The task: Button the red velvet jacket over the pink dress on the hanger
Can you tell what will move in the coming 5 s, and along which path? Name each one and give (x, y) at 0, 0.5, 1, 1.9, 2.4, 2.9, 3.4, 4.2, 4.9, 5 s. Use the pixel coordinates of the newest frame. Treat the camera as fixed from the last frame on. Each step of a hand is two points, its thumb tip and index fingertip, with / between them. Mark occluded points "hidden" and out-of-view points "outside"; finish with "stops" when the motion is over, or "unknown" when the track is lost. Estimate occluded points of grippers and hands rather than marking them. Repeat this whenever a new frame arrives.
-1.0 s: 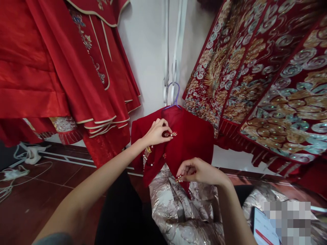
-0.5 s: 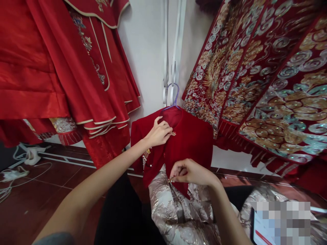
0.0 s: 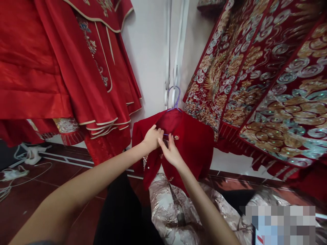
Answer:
red velvet jacket: (180, 144) (173, 126) (175, 127) (216, 162) (143, 163) stops
pink brocade dress: (174, 208) (174, 208) (174, 208) (174, 191) (178, 191) (178, 194) (178, 192) (177, 194) (177, 190) (177, 191)
left hand: (162, 137)/(161, 136) (144, 125)/(147, 128) (144, 124)/(144, 126) (148, 123)/(143, 124) (144, 126)/(141, 124) (141, 137)/(139, 143) (148, 128)/(148, 129) (147, 127)/(149, 131) (134, 135)/(133, 134) (134, 136)/(134, 134)
right hand: (159, 139)/(168, 133) (190, 130)/(201, 125) (194, 129)/(204, 126) (203, 140)/(210, 141) (210, 131)/(205, 127) (216, 137)/(215, 132) (218, 156)/(217, 154) (221, 131)/(219, 129) (203, 123)/(203, 124) (203, 122)/(204, 124)

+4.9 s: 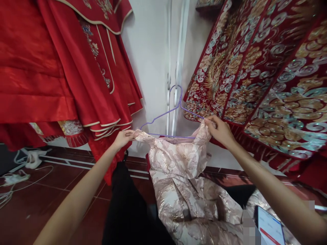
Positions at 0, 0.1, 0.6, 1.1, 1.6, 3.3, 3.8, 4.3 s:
left hand: (138, 135)/(137, 134) (138, 136)/(137, 134) (139, 137)/(139, 134) (140, 136)/(140, 133) (149, 121)/(148, 117) unknown
right hand: (206, 120)/(205, 122) (206, 120)/(206, 122) (206, 120)/(206, 122) (205, 120)/(205, 122) (216, 128)/(212, 127) unknown

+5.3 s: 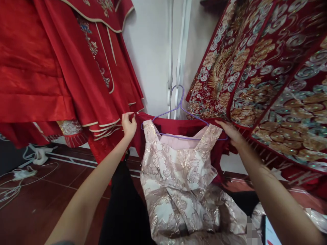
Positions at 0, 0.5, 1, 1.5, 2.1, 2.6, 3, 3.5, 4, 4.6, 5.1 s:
red velvet jacket: (179, 129) (182, 133) (188, 139) (189, 142) (186, 144) (184, 148) (182, 148) (182, 150) (182, 150) (181, 149) (179, 151)
left hand: (135, 116)/(135, 114) (147, 127)/(148, 129) (177, 152)/(177, 153) (168, 150)/(167, 153) (165, 147)/(161, 143) (171, 147)/(169, 141) (172, 143)/(170, 140) (171, 143)/(171, 140) (172, 144)/(175, 142) (163, 146)/(164, 143) (149, 147)/(149, 144)
right hand: (216, 122)/(215, 125) (215, 130)/(221, 131) (190, 151)/(191, 148) (192, 158)/(186, 155) (182, 147)/(187, 134) (175, 143)/(175, 139) (175, 141)/(174, 138) (174, 142)/(177, 136) (174, 142)/(178, 136) (178, 163)/(182, 154) (166, 172)/(166, 165)

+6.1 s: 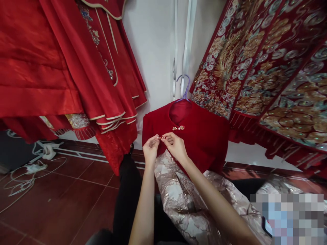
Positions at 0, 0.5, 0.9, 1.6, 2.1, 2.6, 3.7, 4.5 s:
left hand: (159, 141)/(157, 136) (160, 139)/(159, 136) (159, 148)/(157, 142) (160, 158)/(162, 156) (173, 164)/(175, 163) (162, 162)/(161, 158) (162, 161)/(163, 158) (164, 161)/(164, 158)
right hand: (164, 140)/(164, 138) (164, 137)/(162, 136) (175, 144)/(172, 143) (181, 164)/(183, 161) (174, 161)/(177, 159) (168, 158)/(168, 154) (166, 157)/(164, 157) (168, 159)/(167, 157)

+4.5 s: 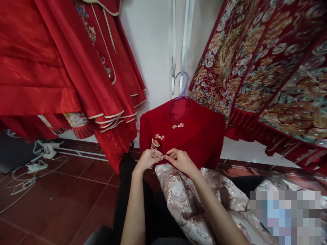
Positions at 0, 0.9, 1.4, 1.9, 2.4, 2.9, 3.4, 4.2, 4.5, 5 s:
red velvet jacket: (182, 137) (183, 138) (183, 139) (184, 138) (186, 138) (187, 137) (190, 133) (182, 118) (221, 144) (221, 146)
pink brocade dress: (184, 199) (184, 199) (184, 199) (184, 199) (184, 199) (184, 199) (184, 199) (184, 199) (189, 179) (186, 177)
left hand: (163, 159)/(163, 156) (160, 141)/(161, 140) (160, 138)/(161, 137) (153, 131)/(156, 133) (182, 126)/(180, 125) (181, 127)/(180, 130) (166, 126)/(164, 127) (154, 116)/(151, 114) (150, 108)/(150, 114) (152, 110)/(152, 116)
right hand: (167, 157)/(166, 155) (172, 166)/(169, 164) (170, 166)/(168, 164) (174, 169)/(171, 166) (182, 171)/(178, 167) (192, 158)/(187, 154) (176, 122)/(193, 118) (205, 115)/(215, 117) (209, 114)/(218, 118) (212, 119)/(214, 120)

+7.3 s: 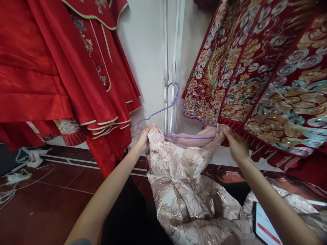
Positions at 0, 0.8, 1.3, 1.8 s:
left hand: (152, 124)/(154, 127) (150, 126)/(151, 128) (133, 132)/(133, 131) (136, 129)/(135, 130)
right hand: (223, 130)/(222, 128) (203, 126)/(202, 125) stops

